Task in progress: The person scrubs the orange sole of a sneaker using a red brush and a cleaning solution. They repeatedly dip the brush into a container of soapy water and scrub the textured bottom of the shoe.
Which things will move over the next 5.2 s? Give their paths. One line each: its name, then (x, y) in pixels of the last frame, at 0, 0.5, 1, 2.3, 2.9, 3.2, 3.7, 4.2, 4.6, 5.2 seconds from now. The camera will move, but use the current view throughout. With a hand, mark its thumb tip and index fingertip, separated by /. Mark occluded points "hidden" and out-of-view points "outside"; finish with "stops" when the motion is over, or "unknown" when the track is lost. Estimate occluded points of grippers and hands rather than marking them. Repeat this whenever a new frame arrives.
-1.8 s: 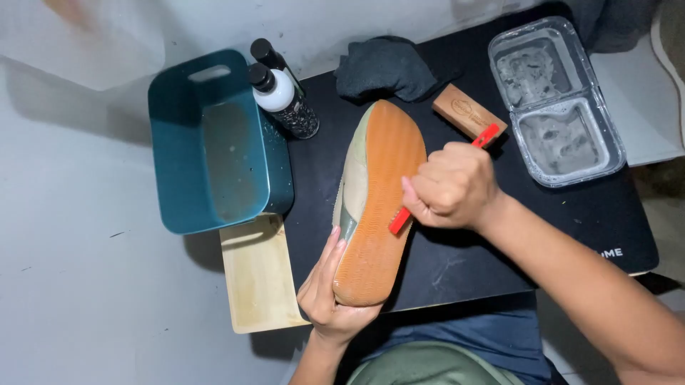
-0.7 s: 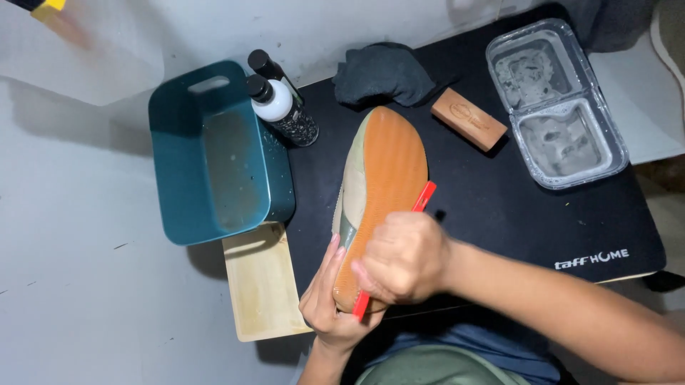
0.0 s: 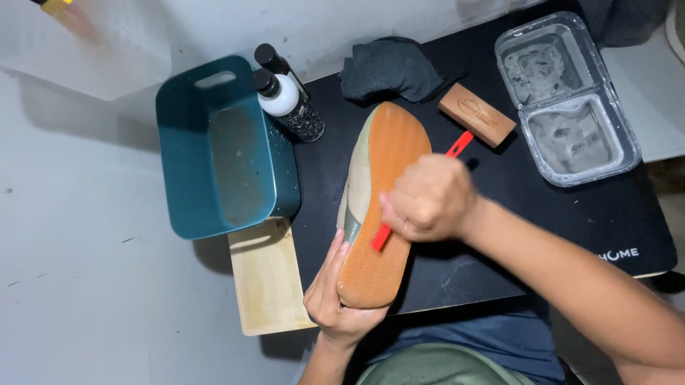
green sneaker with orange sole: (383, 205) (382, 202) (383, 203) (387, 185) (387, 184) (385, 187) (385, 195) (379, 201) (379, 204) (386, 210)
red scrubbing brush: (423, 190) (390, 260) (450, 183) (469, 180) (470, 176) (471, 175) (477, 166) (478, 167) (478, 173) (468, 196)
left hand: (387, 270)/(343, 248) (343, 274)/(345, 246) (385, 269)/(342, 247) (348, 272)/(344, 237) (345, 280)/(348, 237) (412, 285)/(348, 237) (412, 276)/(349, 248) (407, 282)/(340, 247) stops
right hand: (378, 197)/(409, 212) (345, 279)/(383, 279) (409, 179)/(439, 202) (443, 164)/(470, 195) (443, 159)/(471, 192) (445, 156)/(474, 191) (456, 144)/(477, 183) (456, 146)/(479, 183) (452, 153)/(479, 186) (422, 188)/(461, 208)

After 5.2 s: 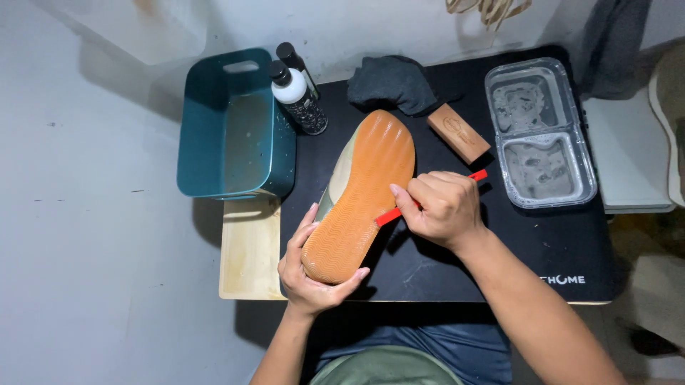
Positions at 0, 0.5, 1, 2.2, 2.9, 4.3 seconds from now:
green sneaker with orange sole: (360, 198) (359, 202) (354, 201) (264, 278) (284, 268) (288, 291)
red scrubbing brush: (431, 197) (449, 186) (572, 198) (567, 200) (570, 197) (562, 199)
left hand: (366, 268)/(317, 228) (370, 272)/(313, 228) (356, 265)/(307, 237) (334, 347)/(227, 277) (303, 334)/(255, 221) (247, 344)/(338, 250)
right hand: (393, 183)/(425, 208) (450, 183)/(430, 171) (583, 220)/(565, 182) (578, 206)/(571, 191) (573, 197)/(576, 193) (569, 196)/(568, 194)

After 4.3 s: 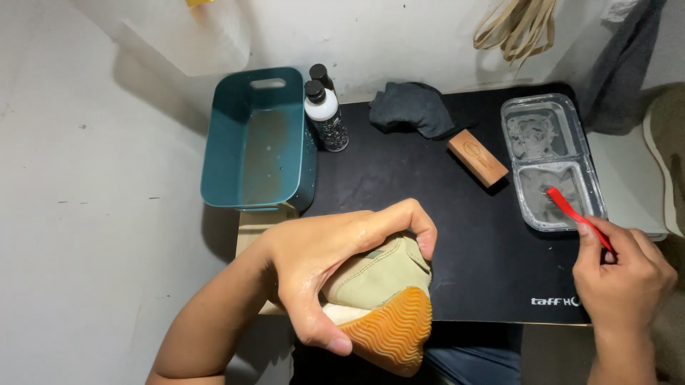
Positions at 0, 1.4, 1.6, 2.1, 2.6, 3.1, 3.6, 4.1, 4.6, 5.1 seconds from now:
green sneaker with orange sole: (377, 299) (397, 237) (398, 245) (373, 273) (355, 266) (353, 268) (370, 275) (366, 269) (387, 276) (380, 271)
red scrubbing brush: (584, 224) (579, 214) (583, 218) (517, 262) (462, 295) (474, 297) (477, 291) (490, 308) (494, 299) (497, 305)
left hand: (343, 350)/(420, 260) (456, 295)/(451, 200) (447, 298)/(460, 216) (401, 357)/(408, 239) (406, 329)/(397, 233) (403, 327)/(386, 230) (427, 334)/(412, 242) (421, 319)/(396, 228) (435, 326)/(408, 230) (441, 311)/(405, 222)
right hand: (591, 221)/(591, 219) (584, 214)/(583, 210) (590, 219)/(587, 203) (529, 260)/(509, 244) (504, 304)/(444, 279) (512, 309)/(455, 281) (503, 303)/(460, 275) (524, 317)/(473, 291) (520, 308)/(475, 280) (529, 316)/(474, 285)

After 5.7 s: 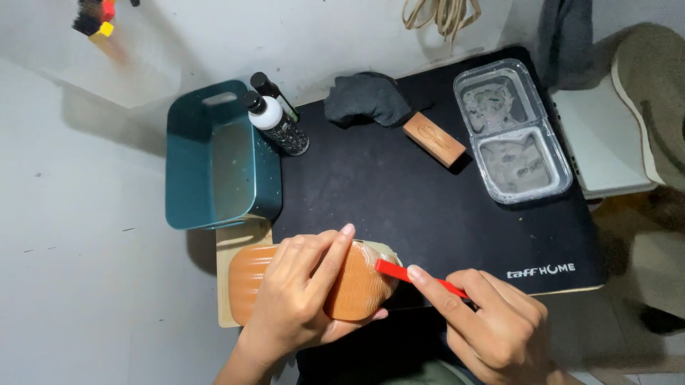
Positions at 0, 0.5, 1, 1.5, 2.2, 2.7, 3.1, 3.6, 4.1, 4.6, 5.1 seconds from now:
green sneaker with orange sole: (314, 282) (304, 282) (311, 284) (308, 275) (323, 279) (337, 283) (328, 287) (338, 287) (338, 290) (325, 291) (321, 287)
red scrubbing brush: (443, 286) (447, 294) (445, 294) (446, 300) (443, 301) (446, 306) (457, 303) (446, 307) (447, 295) stops
left hand: (390, 315)/(349, 228) (381, 311)/(341, 230) (390, 312)/(357, 232) (371, 304)/(329, 219) (384, 313)/(341, 223) (391, 319)/(359, 226) (372, 334)/(344, 234) (381, 325)/(360, 234) (376, 337)/(354, 239) (350, 335)/(331, 234) (355, 331)/(325, 230)
right hand: (467, 296)/(416, 267) (476, 298)/(418, 275) (466, 299)/(414, 277) (471, 302)/(415, 279) (439, 312)/(404, 283) (433, 311)/(400, 296) (438, 309)/(410, 292) (424, 315)/(397, 298) (430, 299)/(400, 286) (440, 308)/(400, 284) (444, 302)/(403, 284)

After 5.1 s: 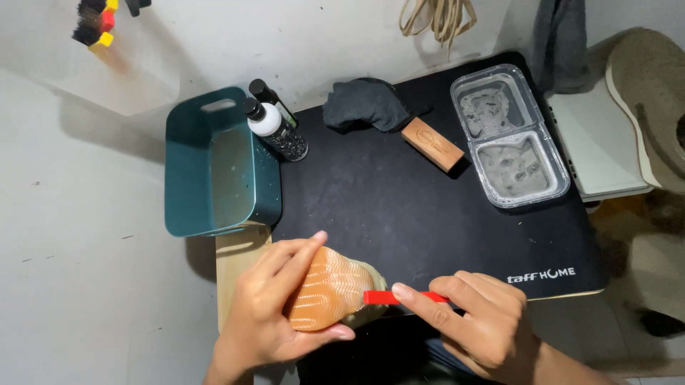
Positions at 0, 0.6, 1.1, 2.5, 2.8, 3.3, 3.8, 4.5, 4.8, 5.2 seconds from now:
green sneaker with orange sole: (319, 293) (332, 306) (325, 306) (334, 296) (326, 289) (328, 286) (327, 288) (313, 285) (310, 289) (320, 296)
red scrubbing brush: (441, 297) (437, 288) (440, 289) (432, 296) (432, 294) (429, 301) (430, 290) (436, 283) (435, 288) (425, 289)
left hand: (353, 337)/(321, 236) (379, 357)/(354, 252) (373, 355)/(350, 254) (376, 339)/(353, 245) (360, 320)/(333, 233) (357, 310)/(335, 234) (367, 324)/(339, 234) (353, 323)/(316, 235) (337, 323)/(308, 234) (348, 328)/(325, 240)
right hand: (441, 306)/(400, 288) (427, 302)/(397, 278) (445, 287)/(397, 276) (429, 303)/(390, 283) (436, 295)/(394, 279) (408, 307)/(380, 287) (406, 301)/(381, 279) (416, 289)/(386, 272) (410, 296)/(389, 277) (405, 297)/(379, 283)

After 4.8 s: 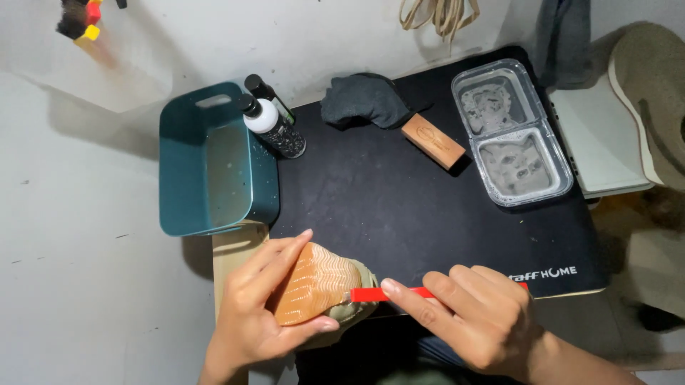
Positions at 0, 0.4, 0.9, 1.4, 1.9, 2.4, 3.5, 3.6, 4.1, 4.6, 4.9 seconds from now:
green sneaker with orange sole: (310, 291) (321, 298) (305, 301) (318, 294) (304, 299) (296, 294) (314, 287) (307, 285) (315, 291) (318, 294) (310, 294)
red scrubbing brush: (439, 292) (429, 293) (457, 276) (412, 291) (464, 270) (426, 294) (413, 296) (427, 283) stops
left hand: (338, 326)/(308, 234) (349, 331)/(326, 241) (311, 339)/(295, 242) (351, 333)/(323, 234) (338, 351)/(289, 242) (370, 331)/(319, 247) (360, 325)/(320, 234) (339, 326)/(298, 232) (351, 330)/(321, 237) (346, 334)/(316, 237) (347, 332)/(313, 238)
right hand: (413, 299)/(391, 279) (408, 301)/(381, 286) (471, 279)/(420, 264) (407, 298)/(365, 282) (476, 266)/(436, 254) (436, 304)/(390, 277) (410, 300)/(374, 287) (427, 293)/(388, 270) (419, 296)/(380, 273) stops

